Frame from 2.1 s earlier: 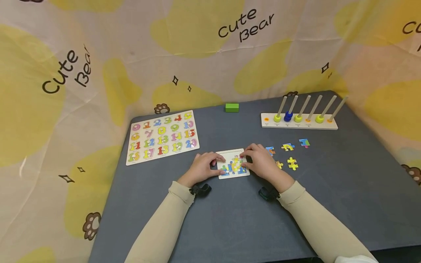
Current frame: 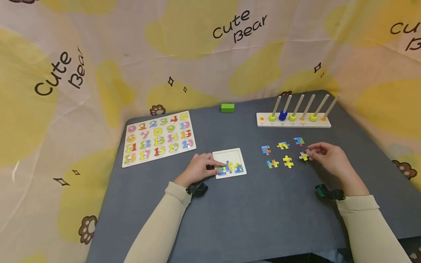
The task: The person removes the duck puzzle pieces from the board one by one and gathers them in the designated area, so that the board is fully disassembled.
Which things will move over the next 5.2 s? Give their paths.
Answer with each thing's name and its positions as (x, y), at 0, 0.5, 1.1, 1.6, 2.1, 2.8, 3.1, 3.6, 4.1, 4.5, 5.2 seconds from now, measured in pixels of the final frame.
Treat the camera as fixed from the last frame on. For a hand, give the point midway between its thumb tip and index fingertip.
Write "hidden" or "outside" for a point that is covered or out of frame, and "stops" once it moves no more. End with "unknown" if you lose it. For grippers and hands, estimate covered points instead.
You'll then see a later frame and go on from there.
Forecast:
blue and green corner jigsaw piece: (221, 172) (221, 172) (221, 172) (221, 172) (221, 171) (222, 172) (222, 171) (229, 163) (275, 172) (282, 183) (281, 182)
right hand: (306, 151) (305, 153) (304, 153) (258, 154) (217, 172) (218, 173) (218, 172) (228, 161) (272, 170) (279, 181) (268, 172)

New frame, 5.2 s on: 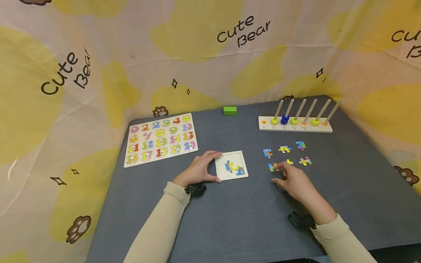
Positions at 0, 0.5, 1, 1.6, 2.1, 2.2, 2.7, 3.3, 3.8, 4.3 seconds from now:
yellow and blue edge jigsaw piece: (231, 167) (229, 166) (230, 166) (229, 167) (230, 160) (234, 155) (274, 154) (301, 173) (300, 180) (298, 180)
right hand: (270, 175) (224, 169) (226, 167) (226, 169) (229, 160) (233, 156) (274, 156) (300, 173) (296, 177) (293, 180)

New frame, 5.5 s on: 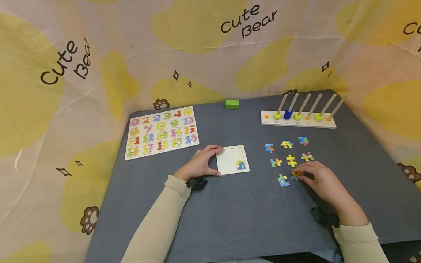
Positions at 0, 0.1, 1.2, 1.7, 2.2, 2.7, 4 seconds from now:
blue and yellow corner jigsaw piece: (241, 165) (241, 165) (239, 166) (239, 164) (249, 164) (301, 160) (314, 173)
right hand: (293, 176) (289, 174) (236, 167) (236, 166) (245, 167) (300, 159) (313, 171)

